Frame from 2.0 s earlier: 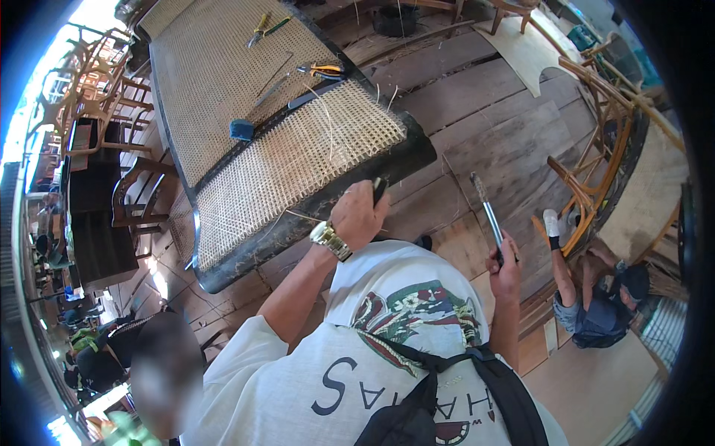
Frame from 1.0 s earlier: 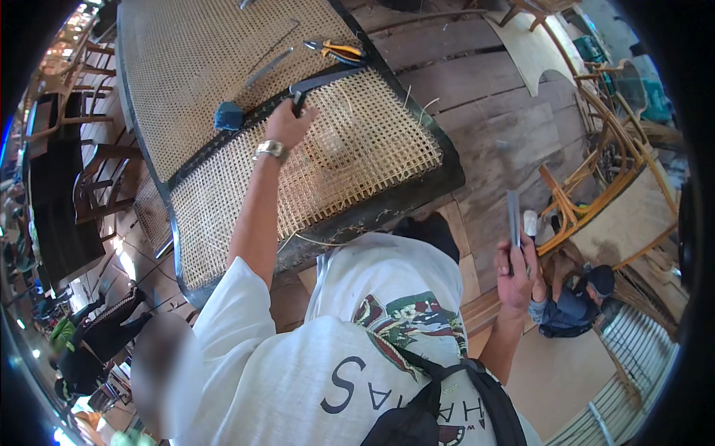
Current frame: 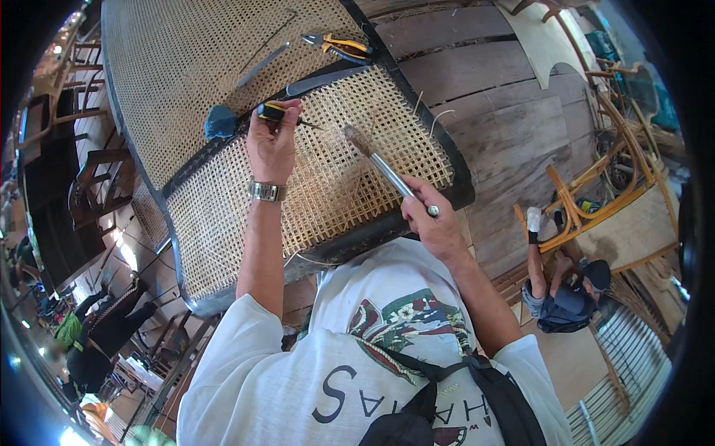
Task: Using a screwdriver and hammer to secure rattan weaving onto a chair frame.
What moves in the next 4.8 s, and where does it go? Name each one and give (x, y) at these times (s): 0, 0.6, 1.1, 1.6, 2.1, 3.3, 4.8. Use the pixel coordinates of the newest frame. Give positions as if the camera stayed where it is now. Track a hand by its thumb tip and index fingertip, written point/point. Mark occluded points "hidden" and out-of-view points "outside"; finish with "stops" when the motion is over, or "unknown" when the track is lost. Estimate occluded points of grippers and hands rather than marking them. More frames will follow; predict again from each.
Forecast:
black and yellow screwdriver: (277, 114) (289, 112) (264, 95) (295, 98) (272, 85) (287, 75) (300, 80)
steel-handled hammer: (385, 168) (392, 146) (389, 147) (364, 144) (377, 127) (389, 112) (393, 137)
left hand: (293, 109)/(288, 105) (306, 110)/(302, 104) (282, 92)/(276, 91) (310, 100)/(304, 97) (290, 80)/(284, 81) (307, 75)/(298, 75) (316, 79)/(309, 84)
right hand: (406, 200)/(398, 182) (411, 177)/(403, 161) (408, 179)/(401, 161) (384, 172)/(377, 157) (391, 156)/(385, 140) (406, 134)/(392, 128) (413, 158)/(399, 149)

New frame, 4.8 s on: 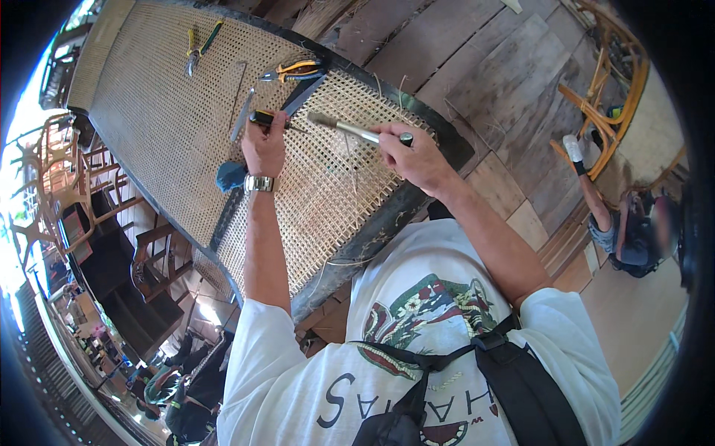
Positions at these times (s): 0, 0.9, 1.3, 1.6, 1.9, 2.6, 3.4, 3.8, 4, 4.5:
black and yellow screwdriver: (266, 119) (265, 120) (283, 121) (275, 120) (266, 127) (291, 161) (318, 158) (309, 165) (313, 162) (329, 156)
steel-handled hammer: (355, 129) (365, 120) (355, 135) (362, 117) (387, 128) (445, 176) (446, 176) (440, 173) (441, 167) (425, 194)
left hand: (277, 113)/(276, 118) (283, 113)/(277, 115) (297, 117)/(288, 120) (288, 114)/(280, 118) (282, 120)/(275, 122) (305, 154)/(305, 155) (339, 158)/(324, 154) (332, 161)/(321, 159) (335, 160)/(322, 156) (350, 163)/(332, 164)
right hand: (380, 139)/(369, 137) (388, 134)/(377, 130) (387, 138)/(377, 134) (390, 129)/(379, 125) (421, 145)/(407, 135) (486, 198)/(469, 183) (483, 193)/(466, 178) (473, 189)/(457, 176) (478, 185)/(461, 172) (463, 203)/(446, 192)

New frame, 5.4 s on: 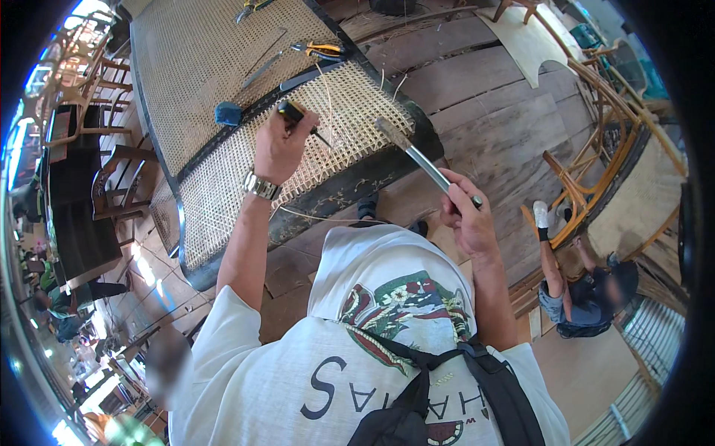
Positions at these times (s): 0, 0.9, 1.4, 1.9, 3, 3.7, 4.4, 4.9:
black and yellow screwdriver: (294, 115) (303, 107) (311, 105) (296, 117) (297, 107) (286, 87) (297, 93) (304, 95)
steel-handled hammer: (425, 163) (399, 150) (401, 142) (363, 187) (352, 159) (386, 129) (370, 131) (391, 122)
left hand: (312, 116)/(307, 115) (323, 109)/(311, 108) (327, 108)/(315, 107) (313, 118)/(305, 118) (314, 107)/(304, 107) (304, 86)/(297, 88) (315, 95)/(305, 94) (319, 97)/(310, 97)
right hand: (449, 189)/(436, 175) (430, 172)/(416, 162) (430, 163)/(418, 152) (395, 199)/(383, 193) (378, 169)/(368, 162) (409, 144)/(400, 138) (395, 143)/(386, 138) (415, 136)/(404, 132)

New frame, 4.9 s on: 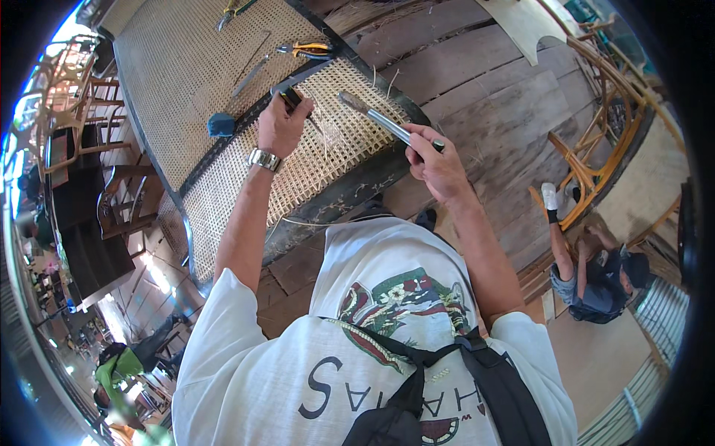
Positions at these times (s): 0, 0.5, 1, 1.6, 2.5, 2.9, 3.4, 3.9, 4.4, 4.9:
black and yellow screwdriver: (294, 101) (256, 134) (320, 126) (266, 125) (285, 141) (294, 141) (282, 126) (303, 121) (291, 127) (266, 132)
steel-handled hammer: (387, 123) (449, 161) (485, 199) (516, 170) (372, 216) (366, 219) (392, 198) (395, 161) (369, 207) (379, 203)
left hand: (309, 102)/(300, 102) (280, 127)/(278, 134) (333, 138)/(322, 133) (288, 124)/(276, 124) (304, 142)/(299, 135) (311, 143)/(307, 137) (301, 125)/(295, 119) (320, 122)/(316, 118) (309, 128)/(304, 124) (285, 126)/(280, 124)
right hand: (412, 135)/(401, 131) (478, 186)/(465, 171) (512, 227)/(501, 211) (528, 214)/(520, 190) (406, 240)/(397, 220) (397, 242)/(389, 223) (419, 225)/(412, 205) (420, 189)/(412, 170) (406, 225)/(394, 207) (417, 221)/(404, 204)

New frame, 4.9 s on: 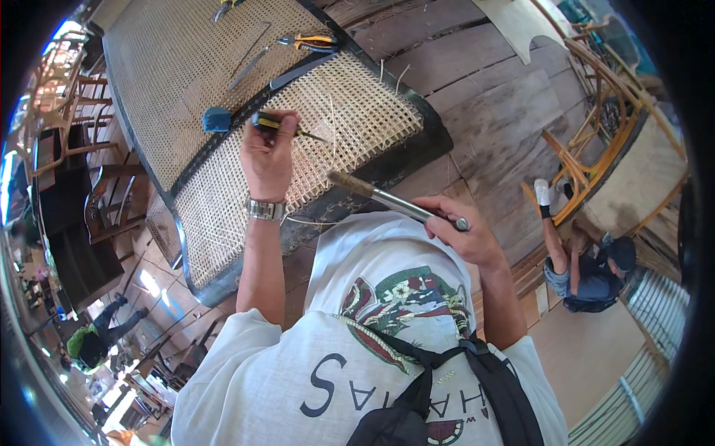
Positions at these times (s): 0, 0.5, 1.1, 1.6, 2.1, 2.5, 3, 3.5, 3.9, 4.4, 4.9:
black and yellow screwdriver: (273, 125) (290, 117) (278, 113) (285, 112) (290, 118) (278, 107) (283, 103) (273, 106) (274, 101) (272, 99) (251, 117)
steel-handled hammer: (392, 201) (368, 192) (374, 158) (359, 175) (365, 159) (350, 175) (350, 170) (358, 160) (350, 158) (335, 169) (494, 190)
left hand: (293, 119)/(287, 116) (306, 114)/(299, 113) (300, 109)/(293, 108) (301, 107)/(294, 106) (304, 113)/(300, 112) (294, 102)/(289, 102) (297, 101)/(290, 101) (295, 100)/(288, 101) (291, 96)/(283, 97) (290, 93)/(282, 93) (270, 114)/(265, 107)
right hand: (431, 219)/(417, 202) (405, 208)/(393, 193) (406, 181)/(394, 166) (394, 185)/(382, 171) (399, 185)/(386, 172) (386, 188)/(373, 174) (384, 180)/(372, 169) (392, 173)/(382, 163) (386, 170)/(377, 159) (367, 182)/(358, 172) (495, 230)/(497, 211)

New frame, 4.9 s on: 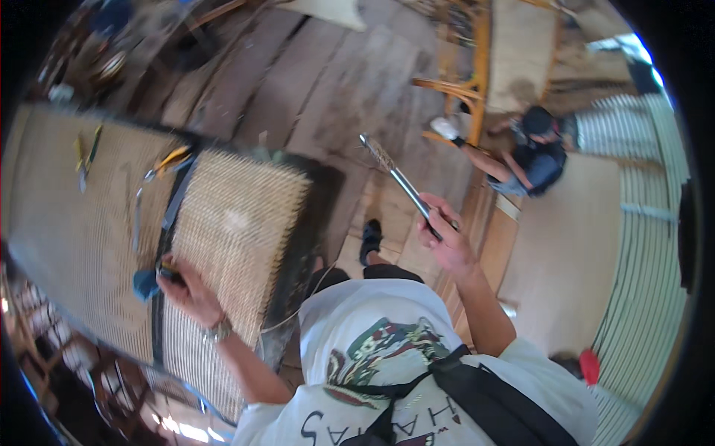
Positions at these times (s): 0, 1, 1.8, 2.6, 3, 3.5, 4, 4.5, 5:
steel-handled hammer: (404, 184) (427, 251) hidden hidden (631, 395) outside outside (669, 311) (628, 263)
left hand: (182, 259)/(174, 255) (387, 376)/(384, 362) (364, 373)/(347, 347) (481, 360)/(504, 336) (601, 395)/(621, 383) (605, 414)/(621, 405) (597, 427)/(612, 417) (544, 431)/(558, 428) (347, 325)/(355, 312)
right hand: (429, 217)/(419, 199) (434, 258)/(430, 254) (410, 254)/(413, 258) unknown

